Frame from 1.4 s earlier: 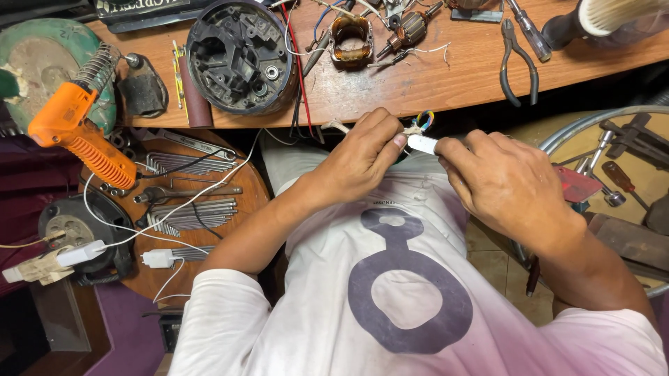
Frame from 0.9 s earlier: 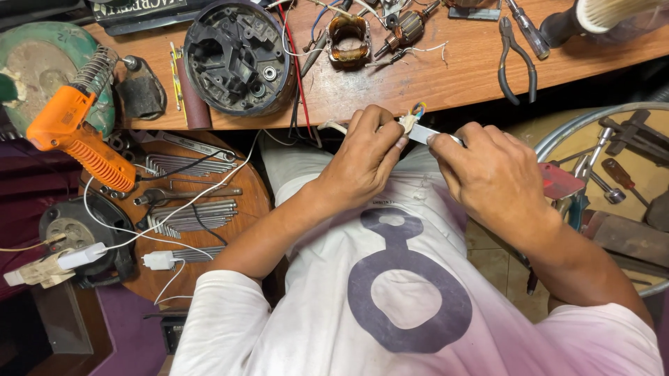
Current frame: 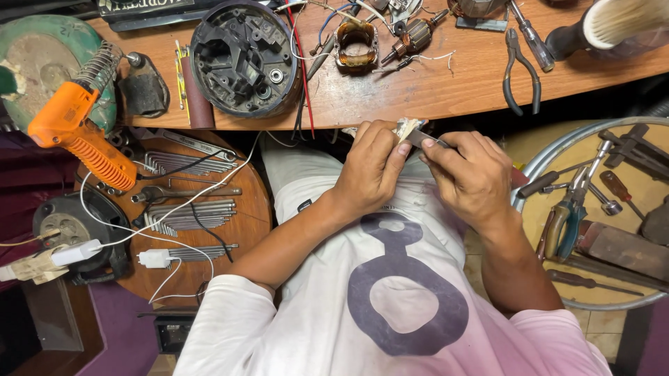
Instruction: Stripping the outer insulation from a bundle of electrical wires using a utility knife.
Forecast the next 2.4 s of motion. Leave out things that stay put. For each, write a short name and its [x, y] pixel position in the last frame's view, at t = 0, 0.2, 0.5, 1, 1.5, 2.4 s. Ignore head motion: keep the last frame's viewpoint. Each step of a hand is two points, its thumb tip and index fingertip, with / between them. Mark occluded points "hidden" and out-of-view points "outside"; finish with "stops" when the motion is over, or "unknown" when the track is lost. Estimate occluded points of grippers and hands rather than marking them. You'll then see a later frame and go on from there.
utility knife blade: [421, 139] [400, 127] [396, 126] [435, 132] [475, 139] [534, 135]
white-sheathed cable with colored wires: [405, 128] [407, 127] [408, 130] [362, 150] [405, 147] [427, 152]
left hand: [406, 145]/[402, 152] [406, 149]/[396, 155] [409, 153]/[399, 158] [352, 161]/[353, 168] [374, 143]/[383, 152] [395, 136]/[403, 123]
right hand: [425, 152]/[427, 147] [414, 148]/[415, 140] [410, 145]/[413, 139] [654, 81]/[634, 82] [433, 151]/[430, 144] [470, 144]/[463, 138]

